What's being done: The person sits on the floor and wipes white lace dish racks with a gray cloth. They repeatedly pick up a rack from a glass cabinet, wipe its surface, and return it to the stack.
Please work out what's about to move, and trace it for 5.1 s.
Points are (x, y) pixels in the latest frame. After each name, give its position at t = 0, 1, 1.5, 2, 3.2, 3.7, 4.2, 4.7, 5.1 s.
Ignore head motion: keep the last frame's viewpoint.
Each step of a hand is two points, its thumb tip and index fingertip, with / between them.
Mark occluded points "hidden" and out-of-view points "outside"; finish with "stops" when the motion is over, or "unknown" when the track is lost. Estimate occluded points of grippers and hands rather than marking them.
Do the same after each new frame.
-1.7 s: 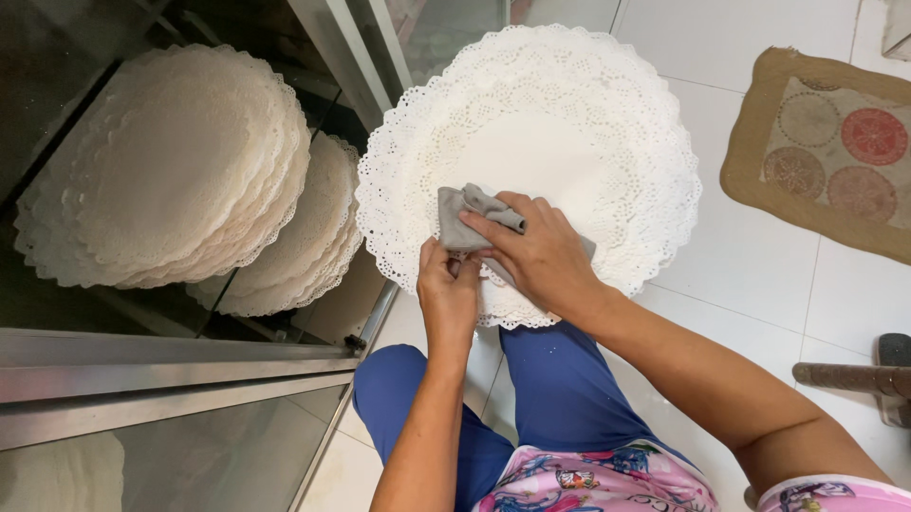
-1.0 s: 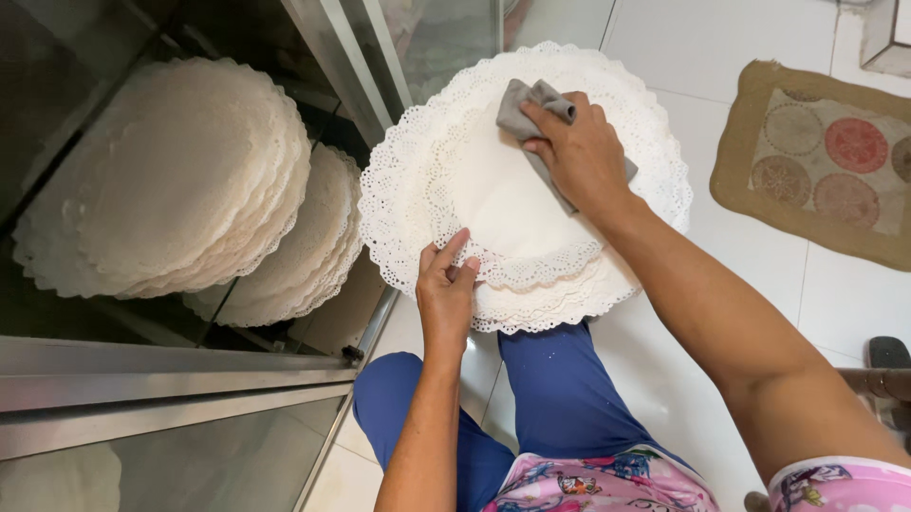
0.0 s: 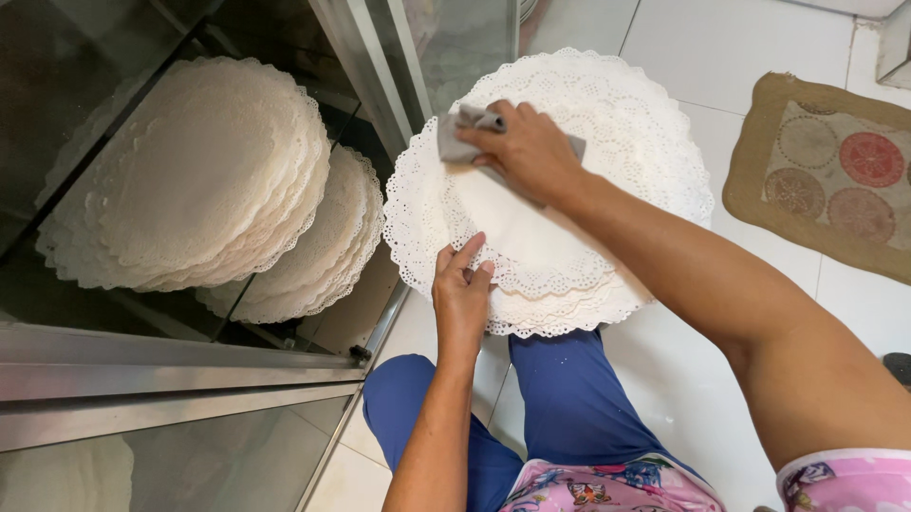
gray cloth: (474, 137) (526, 214) (624, 122) (495, 232) (596, 76) (378, 99) (251, 138) (257, 147) (496, 141)
small white lace doily: (531, 203) (537, 204) (541, 198) (537, 210) (523, 178) (287, 147) (169, 161) (199, 170) (199, 170)
left hand: (483, 266)/(478, 239) (493, 270)/(478, 240) (497, 267)/(479, 237) (494, 268)/(475, 243) (481, 267)/(454, 222) (281, 250)/(233, 223) (191, 232)/(145, 230) (213, 267)/(137, 256) (392, 295)/(373, 259)
right hand: (474, 157)/(458, 133) (526, 236)/(513, 208) (613, 151)/(616, 119) (503, 254)/(483, 227) (591, 100)/(580, 61) (382, 137)/(364, 97) (261, 172)/(243, 142) (265, 175)/(247, 148) (492, 164)/(474, 120)

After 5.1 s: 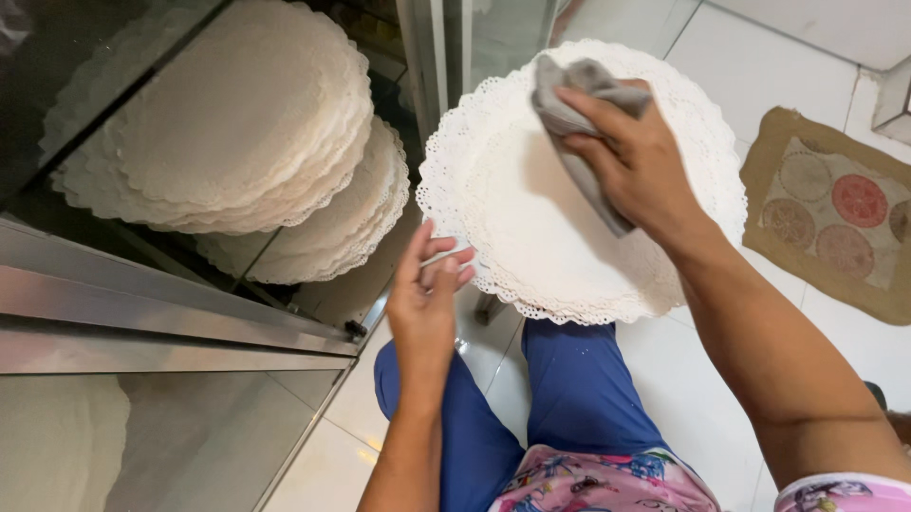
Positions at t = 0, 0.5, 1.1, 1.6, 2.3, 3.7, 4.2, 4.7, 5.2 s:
gray cloth: (581, 117) (625, 167) (624, 173) (623, 172) (624, 174) (622, 168) (623, 169) (652, 138) (577, 165)
small white lace doily: (567, 206) (567, 206) (567, 206) (567, 206) (584, 217) (586, 206) (586, 207) (574, 182) (587, 198)
left hand: (447, 262)/(428, 224) (492, 265)/(474, 229) (494, 256)/(476, 223) (517, 243)/(501, 209) (561, 303)/(544, 244) (574, 189)/(523, 150) (557, 198)/(526, 177) (520, 222)/(506, 200) (526, 237)/(516, 215)
right hand: (571, 140)/(563, 92) (616, 186)/(616, 150) (616, 187)/(615, 152) (615, 188)/(614, 154) (614, 191)/(616, 156) (615, 190)/(617, 152) (613, 190)/(614, 153) (633, 168)/(640, 117) (569, 190)/(560, 157)

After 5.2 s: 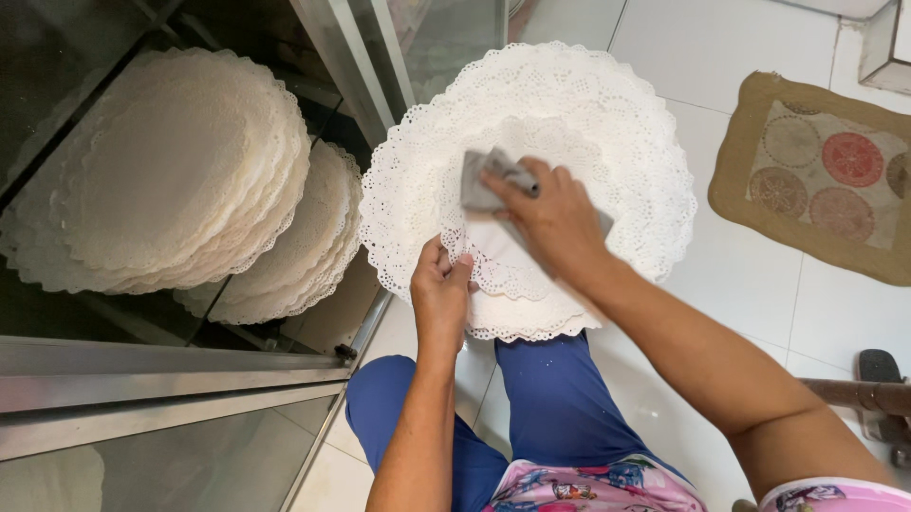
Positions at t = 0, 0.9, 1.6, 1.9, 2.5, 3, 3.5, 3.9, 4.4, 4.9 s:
gray cloth: (498, 183) (441, 214) (534, 88) (488, 177) (536, 165) (596, 99) (449, 209) (511, 115) (531, 141) (525, 190)
left hand: (462, 260)/(452, 238) (463, 259)/(459, 242) (467, 256)/(460, 264) (464, 262)/(461, 247) (467, 258)/(461, 241) (471, 254)/(452, 274) (467, 258)/(459, 243) stops
right hand: (495, 210)/(480, 178) (444, 252)/(425, 209) (532, 117)/(525, 82) (487, 208)/(474, 173) (531, 189)/(525, 156) (581, 135)/(587, 88) (457, 230)/(439, 203) (502, 143)/(498, 112) (530, 168)/(516, 124) (523, 216)/(516, 185)

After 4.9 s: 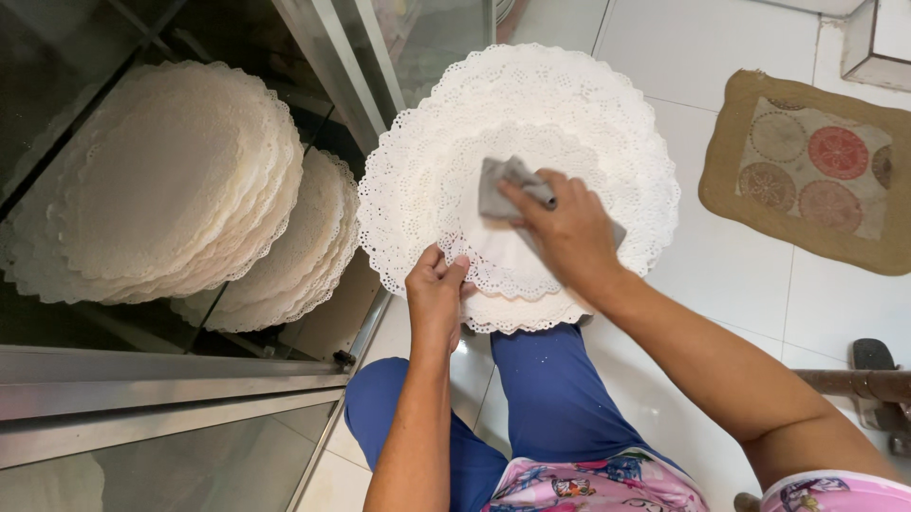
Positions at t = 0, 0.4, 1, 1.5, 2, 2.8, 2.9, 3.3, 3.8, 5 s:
gray cloth: (514, 192) (577, 139) (478, 93) (261, 116) (233, 88) (356, 123) (438, 127) (520, 163) (530, 158) (532, 105)
small white lace doily: (517, 212) (525, 203) (458, 161) (204, 161) (167, 171) (173, 164) stops
small white lace doily: hidden hidden hidden (501, 222) (501, 222) (501, 222) (501, 222) (501, 222) (519, 229) (515, 210)
left hand: (457, 266)/(452, 251) (460, 260)/(455, 243) (399, 242)/(369, 221) (170, 259)/(136, 239) (132, 263)/(98, 261) (273, 285)/(242, 257) (344, 288)/(329, 253) (416, 278)/(396, 243) (463, 274)/(458, 240) (479, 267)/(473, 232)
right hand: (513, 217)/(505, 187) (570, 167)/(572, 135) (485, 135)/(460, 86) (275, 163)/(244, 117) (228, 113)/(204, 65) (350, 160)/(325, 112) (430, 157)/(411, 108) (515, 184)/(504, 149) (525, 179)/(516, 141) (525, 142)/(517, 97)

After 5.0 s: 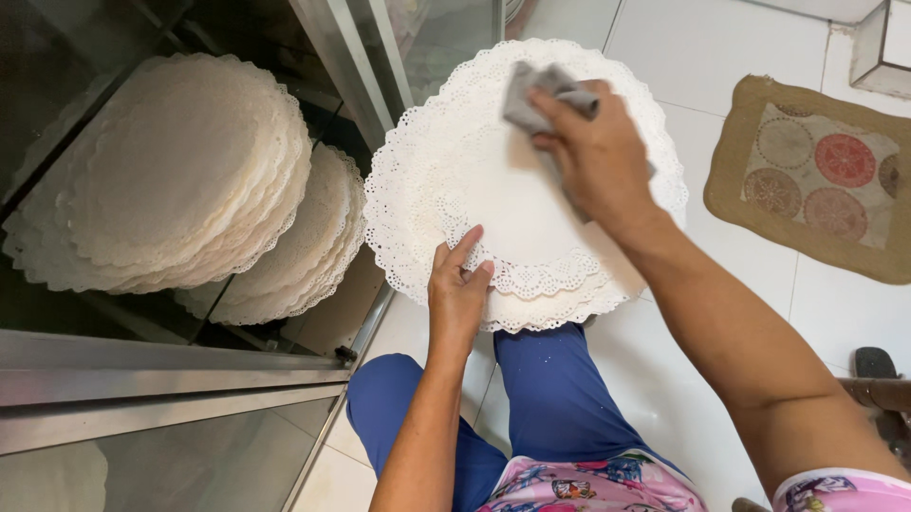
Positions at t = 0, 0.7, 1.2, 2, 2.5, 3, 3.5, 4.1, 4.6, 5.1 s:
gray cloth: (544, 102) (502, 123) (584, 91) (536, 178) (545, 142) (492, 177) (544, 91) (455, 172) (512, 112) (527, 140)
right hand: (536, 139)/(530, 94) (496, 148)/(490, 118) (583, 114)/(576, 83) (536, 201)/(527, 170) (541, 163)/(526, 131) (494, 202)/(480, 169) (545, 118)/(538, 86) (460, 194)/(441, 170) (512, 135)/(502, 109) (533, 171)/(513, 133)

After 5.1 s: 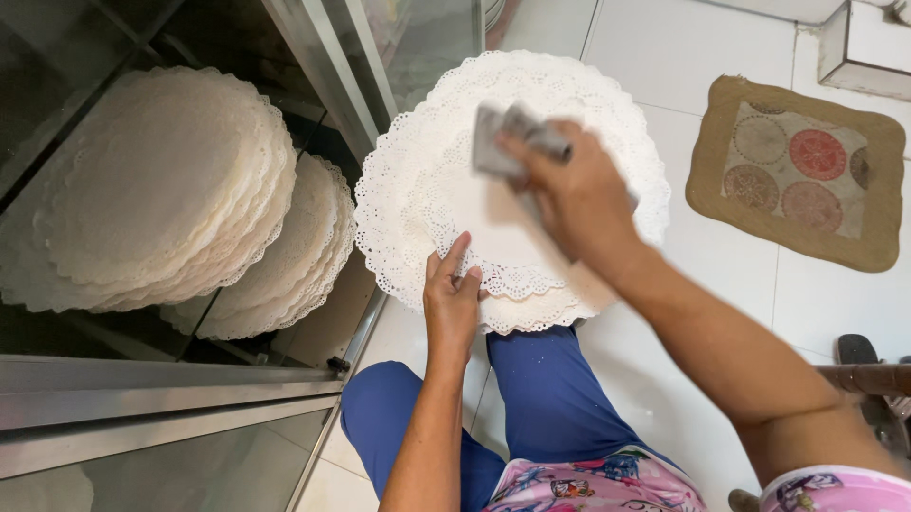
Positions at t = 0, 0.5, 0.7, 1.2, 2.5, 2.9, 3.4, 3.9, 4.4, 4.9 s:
gray cloth: (512, 144) (512, 195) (541, 160) (592, 113) (198, 174) (220, 143) (512, 138) (537, 166) (551, 152) (500, 197)
small white lace doily: (512, 209) (514, 213) (514, 215) (522, 206) (158, 170) stops
small white lace doily: hidden hidden hidden hidden (491, 221) (491, 221) (491, 221) (516, 210) (516, 203) (525, 202)
left hand: (472, 271)/(464, 239) (475, 273)/(467, 241) (476, 272)/(468, 239) (476, 279)/(464, 238) (176, 244)/(121, 233) (186, 271)/(124, 258) (408, 289)/(386, 250) (450, 267)/(421, 228) (483, 262)/(466, 226) (488, 267)/(467, 230)
right hand: (519, 174)/(498, 137) (511, 217)/(500, 188) (540, 184)/(533, 153) (591, 146)/(585, 113) (213, 201)/(193, 176) (234, 175)/(201, 142) (510, 159)/(494, 119) (532, 177)/(525, 146) (542, 167)/(537, 129) (499, 221)/(485, 190)

